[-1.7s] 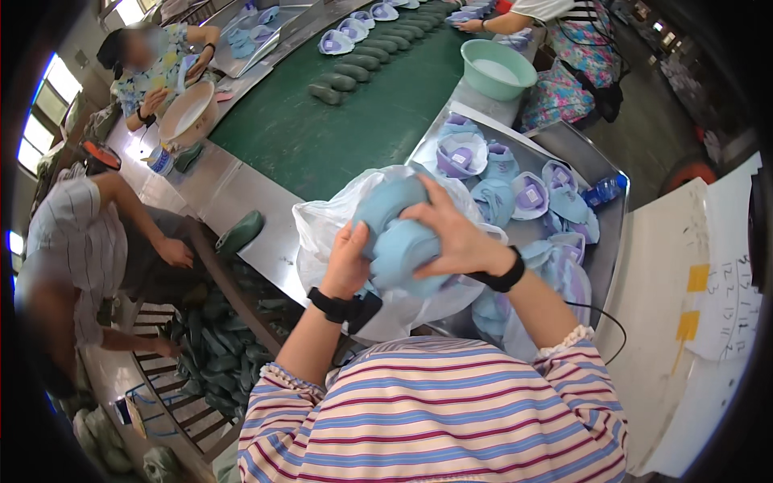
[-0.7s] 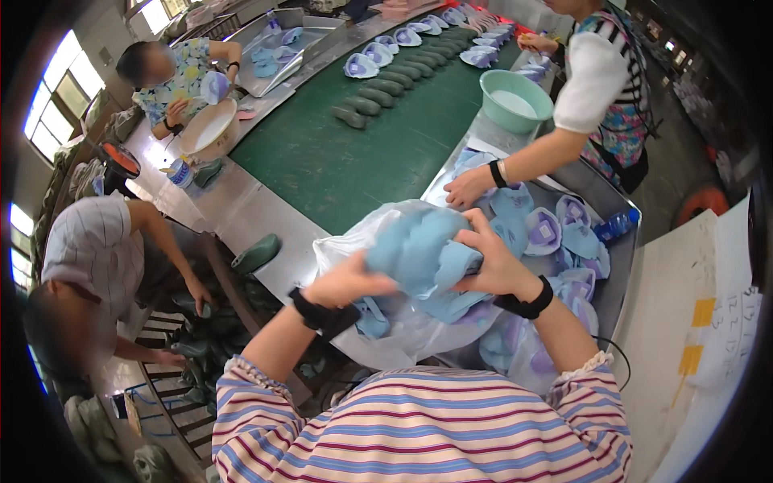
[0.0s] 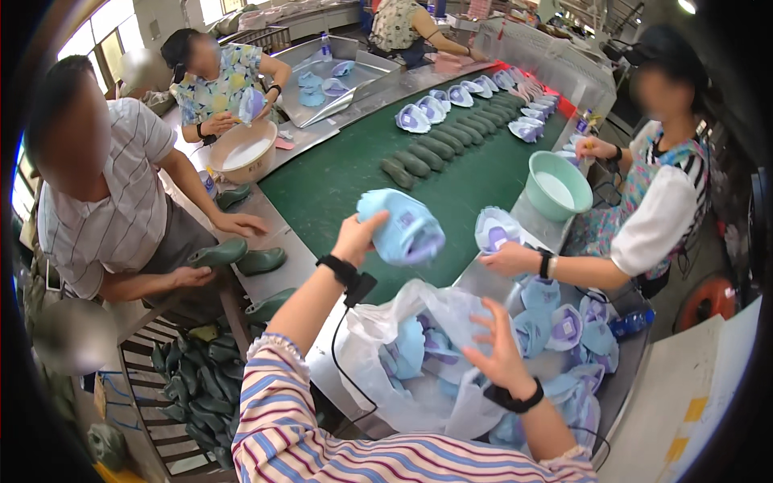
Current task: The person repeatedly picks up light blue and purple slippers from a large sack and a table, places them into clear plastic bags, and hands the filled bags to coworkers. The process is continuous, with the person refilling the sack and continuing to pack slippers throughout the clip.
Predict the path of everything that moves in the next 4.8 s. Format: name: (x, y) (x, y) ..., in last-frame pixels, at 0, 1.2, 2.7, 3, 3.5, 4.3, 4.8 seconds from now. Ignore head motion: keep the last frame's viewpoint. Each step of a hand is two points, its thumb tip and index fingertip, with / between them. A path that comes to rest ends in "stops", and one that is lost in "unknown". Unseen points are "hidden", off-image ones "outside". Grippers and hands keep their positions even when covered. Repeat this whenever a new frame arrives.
white plastic bag: (417, 362) (423, 357) (427, 376) (427, 376) (427, 376) (426, 352) (443, 375)
stack of blue and purple shoe uppers: (402, 227) (346, 170) (346, 170) (346, 170) hidden hidden hidden
stack of blue and purple shoe uppers: (417, 350) (403, 371) (484, 369) (463, 387) (349, 206) (345, 150) hidden
stack of blue and purple shoe uppers: hidden hidden hidden hidden hidden (416, 325) (398, 357)
left hand: (388, 215)/(384, 213) (366, 384)/(337, 364) (414, 277)/(427, 301) (462, 331)/(465, 320) (333, 207)/(315, 203) (396, 328)/(395, 313) (388, 339)/(386, 343)
right hand: (464, 355)/(489, 303) (420, 351)/(425, 340) (532, 361)/(516, 335) (475, 361)/(462, 338) (467, 371)/(458, 359) (463, 343)/(465, 319) (504, 375)/(497, 382)

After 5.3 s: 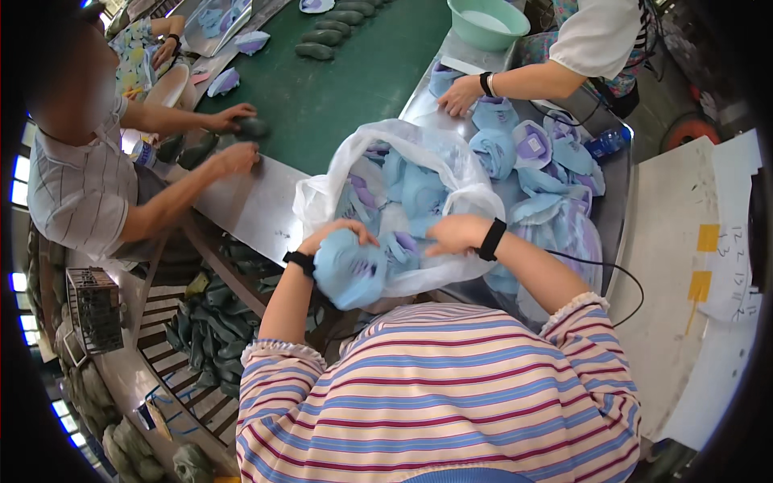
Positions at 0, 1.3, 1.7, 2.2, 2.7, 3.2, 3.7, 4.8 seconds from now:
white plastic bag: (405, 211) (399, 199) stops
stack of blue and purple shoe uppers: (350, 268) (551, 164) (542, 148) hidden hidden hidden hidden hidden
stack of blue and purple shoe uppers: (368, 199) (368, 199) (364, 207) (493, 134) (533, 143) (533, 143) hidden hidden
stack of blue and purple shoe uppers: hidden hidden hidden hidden (367, 187) (342, 147) (211, 43) hidden
stack of blue and purple shoe uppers: hidden (415, 184) (415, 184) (415, 184) (415, 184) (422, 205) (546, 156) (549, 157)
left hand: (359, 244)/(358, 243) (358, 222)/(333, 195) (365, 226)/(358, 205) (361, 199)/(358, 185) (333, 184)/(337, 172) (319, 159)/(319, 145) (421, 210)/(397, 185) (371, 199)/(371, 182)
right hand: (434, 258)/(434, 238) (560, 157)/(564, 137) (381, 212)/(362, 184) (529, 152)/(526, 128) (547, 130)/(542, 102) (414, 225)/(406, 192) (567, 165)/(573, 141) (441, 193)/(438, 150)

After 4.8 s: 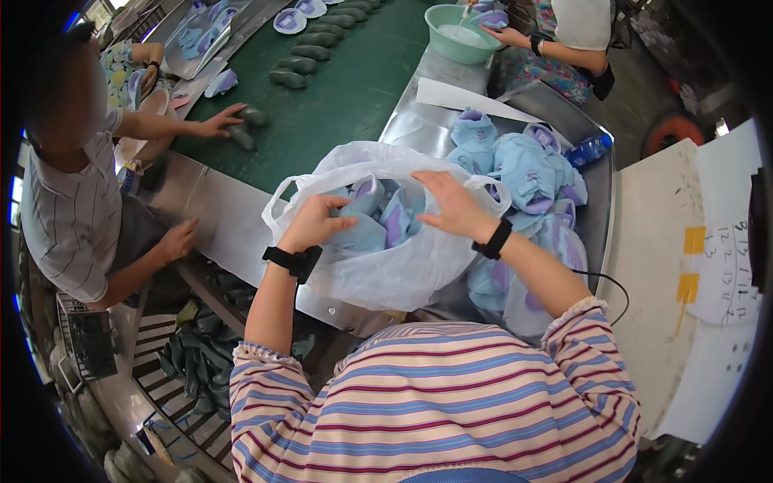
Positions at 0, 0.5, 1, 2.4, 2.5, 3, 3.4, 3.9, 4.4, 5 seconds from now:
white plastic bag: (380, 229) (381, 254) (381, 254) (375, 235) (372, 242) (364, 254) (364, 254) (377, 239) (399, 231) (404, 265)
stack of blue and purple shoe uppers: (399, 215) (397, 215) (422, 149) (451, 166) stops
stack of blue and purple shoe uppers: (354, 227) (351, 225) (350, 199) (387, 258) (387, 258) (401, 213) (399, 234) (382, 223) (379, 210) (379, 193)
left hand: (354, 229)/(352, 210) (346, 208)/(351, 188) (322, 145)/(314, 156) (395, 320)/(406, 315) (370, 305)/(380, 297) (374, 231)/(375, 215) (392, 248)/(386, 229) (420, 267)/(424, 252) (371, 238)/(366, 224) (354, 202)/(365, 200)
right hand: (423, 218)/(418, 176) (414, 219)/(405, 192) (454, 161)/(445, 147) (400, 237)/(394, 218) (412, 235)/(405, 213) (451, 201)/(425, 190) (426, 244)/(418, 202) (425, 246)/(413, 229) (479, 262)/(474, 260) (396, 212)/(423, 153)

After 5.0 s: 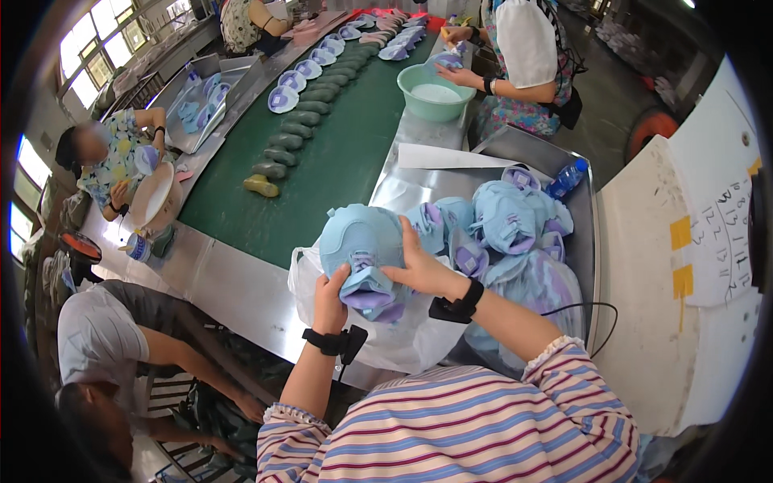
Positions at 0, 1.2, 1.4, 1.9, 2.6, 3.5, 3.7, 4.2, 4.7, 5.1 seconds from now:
white plastic bag: (377, 314) (377, 314) (377, 314) (377, 314) (377, 314) (377, 314) (391, 287) (359, 285) (362, 279) (365, 267)
stack of blue and purple shoe uppers: (365, 257) (388, 288) (392, 279) (402, 262) (399, 258) (381, 303) (337, 319) (263, 238) (216, 154) (224, 151)
left hand: (345, 267)/(355, 264) (350, 286)/(376, 271) (360, 289)/(369, 269) (365, 257)/(363, 239) (368, 257)/(366, 245) (366, 299)/(370, 298) (297, 318)/(302, 300) (249, 245)/(248, 242) (239, 164)/(236, 156) (345, 283)/(338, 261)
right hand: (381, 272)/(401, 217) (431, 288)/(399, 280) (444, 272)/(418, 251) (449, 286)/(427, 250) (421, 260)/(431, 218) (406, 322)/(392, 296) (410, 312)/(398, 297) (402, 296)/(394, 279) (406, 313)/(396, 299) (375, 229)/(377, 219)

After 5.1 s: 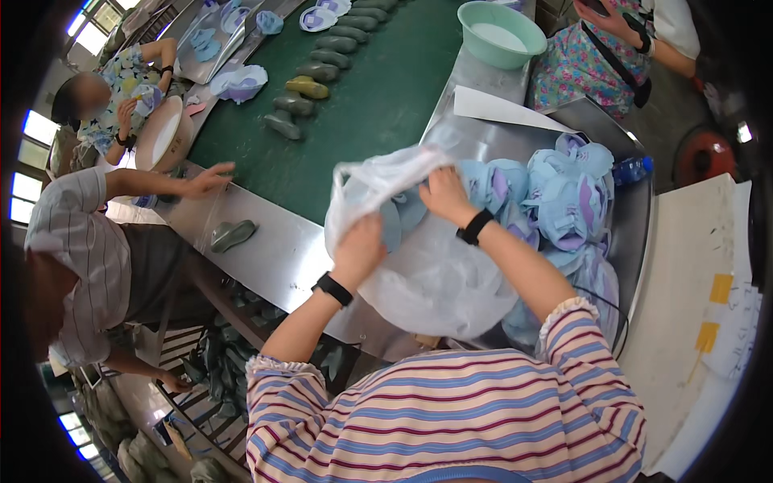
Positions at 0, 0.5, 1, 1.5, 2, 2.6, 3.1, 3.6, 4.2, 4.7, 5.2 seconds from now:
white plastic bag: (417, 248) (403, 238) (420, 272) (436, 284) (436, 284) (421, 272) (426, 279) (426, 279) (426, 279) (430, 283) (422, 274)
stack of blue and purple shoe uppers: (396, 217) (396, 217) (396, 217) (406, 276) (383, 254) (348, 210) (365, 216) (429, 281) (441, 292) (367, 218) (335, 184)
stack of blue and purple shoe uppers: hidden hidden (462, 279) (472, 259) (522, 211) (522, 171) (507, 181) hidden hidden hidden hidden
left hand: (383, 248)/(377, 222) (377, 251)/(368, 227) (403, 268)/(394, 236) (391, 276)/(390, 259) (358, 264)/(362, 241) (327, 233)/(329, 210) (344, 233)/(338, 213) (409, 276)/(415, 259) (428, 290)/(420, 276) (333, 216)/(343, 206) (308, 188)/(314, 183)
right hand: (424, 186)/(426, 174) (417, 197)/(413, 191) (451, 248)/(443, 240) (486, 248)/(484, 238) (554, 206)/(555, 187) (414, 224)/(411, 214) (515, 198)/(513, 185) (451, 265)/(446, 243) (461, 278)/(458, 273) (443, 293)/(440, 271) (438, 320)/(431, 304)

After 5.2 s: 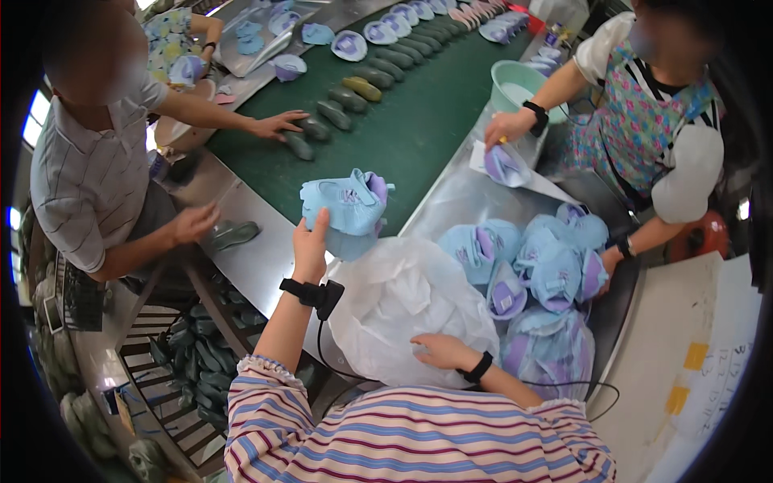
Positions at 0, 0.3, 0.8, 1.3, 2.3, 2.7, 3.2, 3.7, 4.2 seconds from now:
white plastic bag: (411, 312) (401, 295) (408, 305) (406, 318) (540, 468) hidden outside outside outside
stack of blue and purple shoe uppers: (347, 211) (319, 194) (260, 125) (260, 125) (260, 125) (260, 125) (260, 125) (260, 125) hidden
clear plastic bag full of shoe uppers: (547, 353) (547, 353) (547, 353) (547, 353) (547, 353) (547, 353) (547, 353) (547, 353) (566, 373)
left hand: (323, 209)/(329, 206) (293, 173)/(295, 176) (315, 181)/(301, 160) (372, 299)/(385, 267) outside outside outside (560, 479)/(584, 478) (609, 354)/(612, 352)
right hand: (418, 357)/(413, 341) (421, 366)/(415, 354) (430, 358)/(427, 347) (430, 394)/(431, 388) outside unknown

